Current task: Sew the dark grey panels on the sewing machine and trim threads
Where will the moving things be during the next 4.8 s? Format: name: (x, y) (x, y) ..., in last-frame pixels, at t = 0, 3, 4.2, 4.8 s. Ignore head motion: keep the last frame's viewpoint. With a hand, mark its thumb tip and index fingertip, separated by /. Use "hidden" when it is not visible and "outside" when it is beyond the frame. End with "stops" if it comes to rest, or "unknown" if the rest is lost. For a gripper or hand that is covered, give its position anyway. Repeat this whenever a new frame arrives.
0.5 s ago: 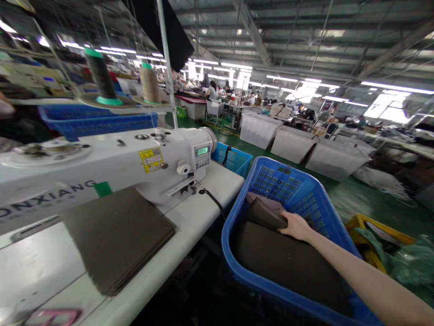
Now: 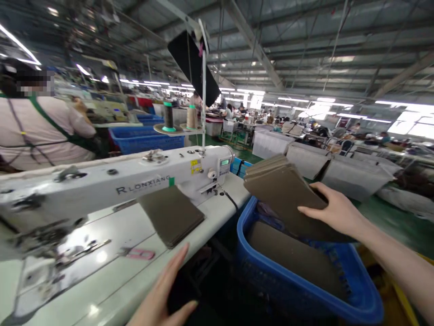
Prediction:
bundle of dark grey panels: (292, 197) (177, 213) (172, 215) (178, 210)
left hand: (193, 300)/(188, 253) (160, 199)/(163, 200) (152, 202)/(156, 202) (158, 200)/(160, 197)
right hand: (302, 207)/(305, 191) (205, 221)/(192, 206) (194, 218)/(180, 214) (207, 211)/(208, 208)

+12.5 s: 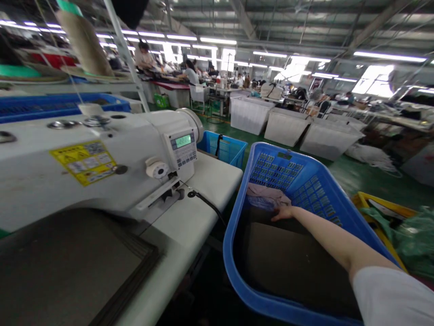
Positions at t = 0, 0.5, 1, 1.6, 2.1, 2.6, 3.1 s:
bundle of dark grey panels: (268, 217) (278, 216) hidden hidden outside (24, 324) outside
right hand: (275, 218)/(274, 215) (284, 215)/(279, 210) unknown

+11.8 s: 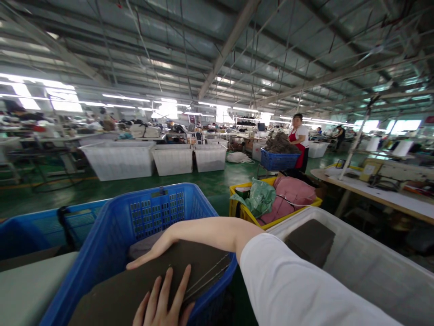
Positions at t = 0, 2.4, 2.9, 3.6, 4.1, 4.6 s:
thick stack of large dark grey panels: hidden (155, 294) (161, 288) (159, 297) (164, 297) (164, 295)

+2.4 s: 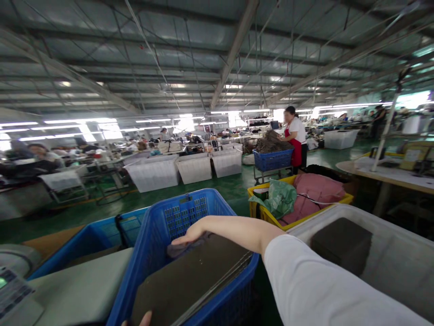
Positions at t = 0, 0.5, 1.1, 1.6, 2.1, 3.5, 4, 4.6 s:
thick stack of large dark grey panels: (190, 281) (194, 277) (194, 284) (197, 284) (197, 283) (207, 274) (204, 279) (205, 280)
right hand: (172, 245)/(185, 247) (228, 221)/(226, 234) (227, 229)/(226, 243) (228, 233)/(228, 248) (227, 230)/(225, 251) (229, 232)/(225, 253) stops

